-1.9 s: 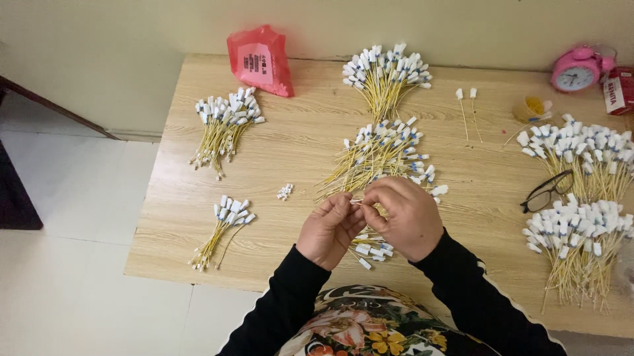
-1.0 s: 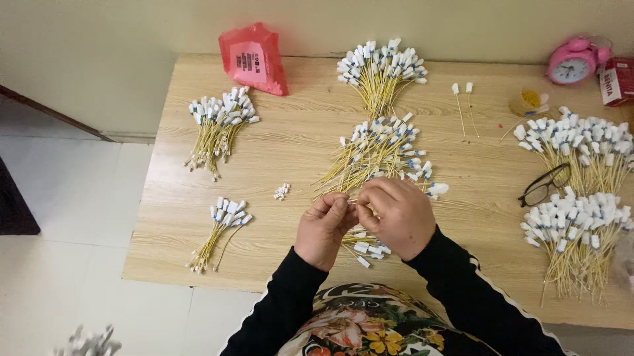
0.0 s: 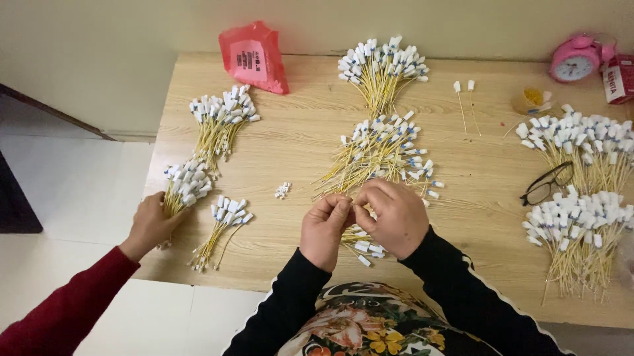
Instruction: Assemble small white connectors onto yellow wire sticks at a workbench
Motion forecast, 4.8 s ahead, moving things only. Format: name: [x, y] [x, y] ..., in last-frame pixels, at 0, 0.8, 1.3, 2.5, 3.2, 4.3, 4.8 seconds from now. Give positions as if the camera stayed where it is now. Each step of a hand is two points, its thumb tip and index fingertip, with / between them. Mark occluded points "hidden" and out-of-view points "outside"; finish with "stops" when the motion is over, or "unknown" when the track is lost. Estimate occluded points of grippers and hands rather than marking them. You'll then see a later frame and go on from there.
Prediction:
thick bundle of yellow wires with white connectors: [181, 195] [181, 195] [177, 190] [231, 224] [225, 218] [296, 119] [296, 119]
single yellow wire with white plug: [354, 205] [368, 211] hidden hidden hidden hidden hidden
left hand: [345, 202]/[349, 200] [317, 205]/[312, 196] [163, 214]/[159, 204] [235, 247]/[223, 236] [223, 236]/[216, 230] [211, 123]/[195, 108] [194, 145]/[178, 131]
right hand: [358, 201]/[363, 207] [368, 212]/[370, 212] [378, 227]/[379, 228] [230, 166]/[236, 161] [340, 224]/[341, 225] unknown

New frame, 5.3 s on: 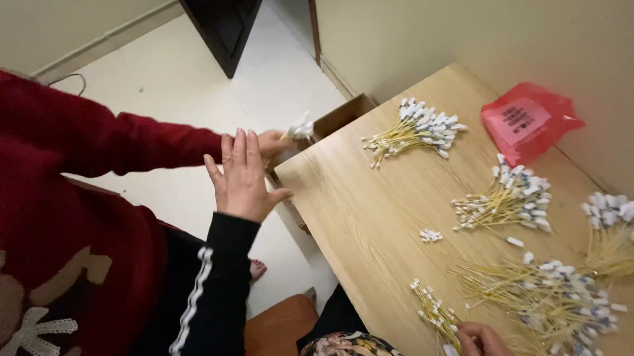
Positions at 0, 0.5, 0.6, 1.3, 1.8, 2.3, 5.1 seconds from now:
small bundle of yellow wires with white connectors: [292, 135] [317, 148] [321, 161] [396, 209] [392, 217] [386, 224] hidden
left hand: [292, 195]/[249, 133] [330, 156]/[306, 126] [344, 160]/[322, 139] [393, 215]/[388, 214] [386, 218]/[385, 214] [374, 213]/[372, 208] [440, 150]/[415, 124]
right hand: [463, 331]/[458, 332] outside outside outside outside outside unknown

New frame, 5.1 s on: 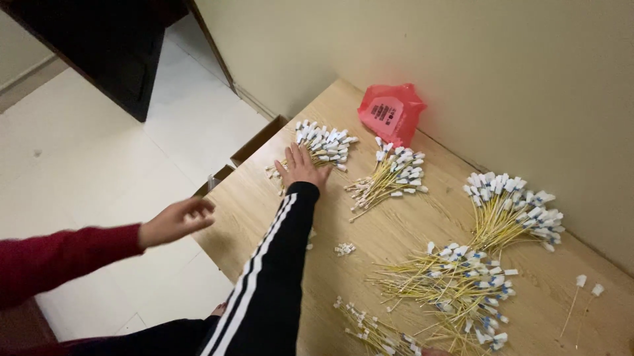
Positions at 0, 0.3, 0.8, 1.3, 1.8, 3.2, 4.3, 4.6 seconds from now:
left hand: [331, 168]/[304, 148] [337, 207]/[324, 179] [358, 312]/[363, 304] [384, 347]/[390, 344] [380, 346]/[387, 341] [305, 296]/[294, 261] [351, 326]/[350, 316] [350, 349]/[360, 322]

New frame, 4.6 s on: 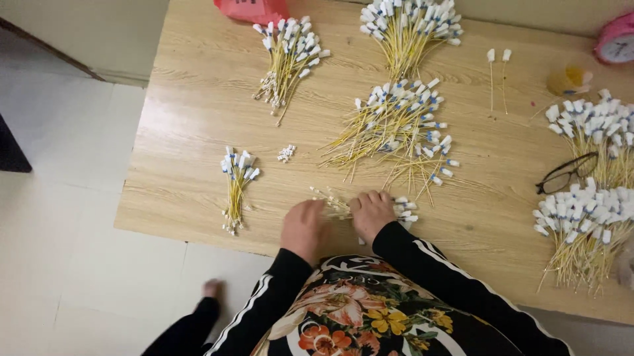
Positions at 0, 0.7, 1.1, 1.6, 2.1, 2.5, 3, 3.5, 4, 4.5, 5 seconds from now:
loose bunch of yellow wires with white connectors: [347, 209] [366, 215] [312, 184] [207, 177] [207, 187] stops
single yellow wire with white plug: hidden hidden hidden hidden hidden [441, 159] [421, 194] [393, 193] [368, 204] [365, 203] [381, 196]
left hand: [332, 226]/[326, 200] [347, 222]/[344, 216] [295, 206]/[291, 202] [204, 196]/[198, 197] [317, 200]/[315, 181] [356, 205]/[360, 185] [414, 197]/[412, 190] [351, 196]/[351, 199] [361, 204]/[361, 207] [362, 207]/[361, 204] [291, 159]/[285, 144]
right hand: [353, 215]/[357, 208] [399, 217]/[403, 202] [409, 207]/[409, 191] [404, 210]/[406, 197] [448, 170]/[450, 160] [445, 164]/[447, 160] [427, 196]/[420, 186] [438, 190]/[431, 178] [374, 204]/[367, 208] [369, 205]/[366, 206] [379, 198]/[378, 196]

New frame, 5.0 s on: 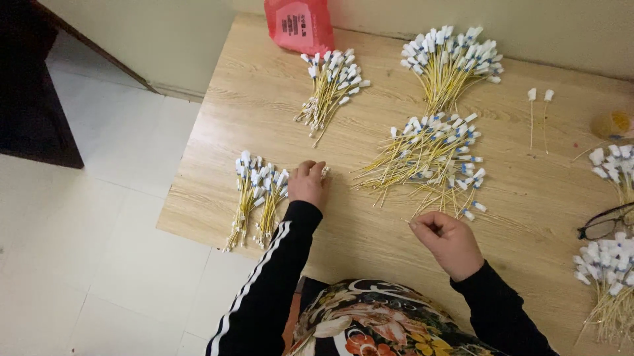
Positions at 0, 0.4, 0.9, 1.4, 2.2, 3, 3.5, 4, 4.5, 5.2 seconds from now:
tiny white connector: hidden hidden [363, 188] [388, 213] [393, 218] [393, 219] [394, 221] [396, 224] [391, 216] [395, 218]
left hand: [326, 180]/[323, 164] [329, 173]/[326, 170] [369, 194]/[363, 189] [383, 213]/[391, 210] [385, 214]/[397, 218] stops

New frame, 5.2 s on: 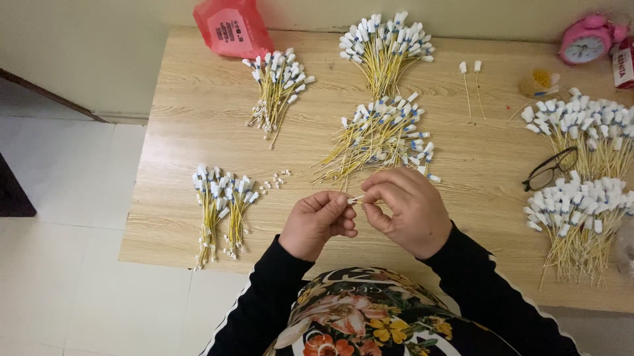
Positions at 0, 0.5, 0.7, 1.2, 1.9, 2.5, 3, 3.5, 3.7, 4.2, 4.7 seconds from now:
single yellow wire with white plug: hidden hidden hidden hidden [418, 182] [396, 192] [361, 203] [357, 202] [366, 193] [369, 195] [361, 198]
tiny white connector: [351, 201] [352, 203] [352, 202] [354, 205] hidden hidden hidden hidden hidden [318, 218] [318, 218]
left hand: [343, 197]/[352, 202] [345, 198]/[353, 203] [345, 199]/[352, 203] [350, 204]/[354, 207] [320, 210]/[315, 202] [366, 196]/[369, 200] [357, 204]/[358, 210] [350, 201]/[347, 206] [346, 197]/[345, 201] [269, 193]/[260, 191] [318, 182]/[316, 178]
right hand: [363, 197]/[370, 203] [364, 198]/[371, 203] [362, 199]/[371, 204] [362, 201]/[367, 205] [421, 186]/[424, 180] [414, 196]/[413, 188] [365, 205]/[362, 203] [358, 204]/[359, 203] [367, 192]/[367, 193] [371, 195]/[373, 198] [362, 199]/[363, 197]

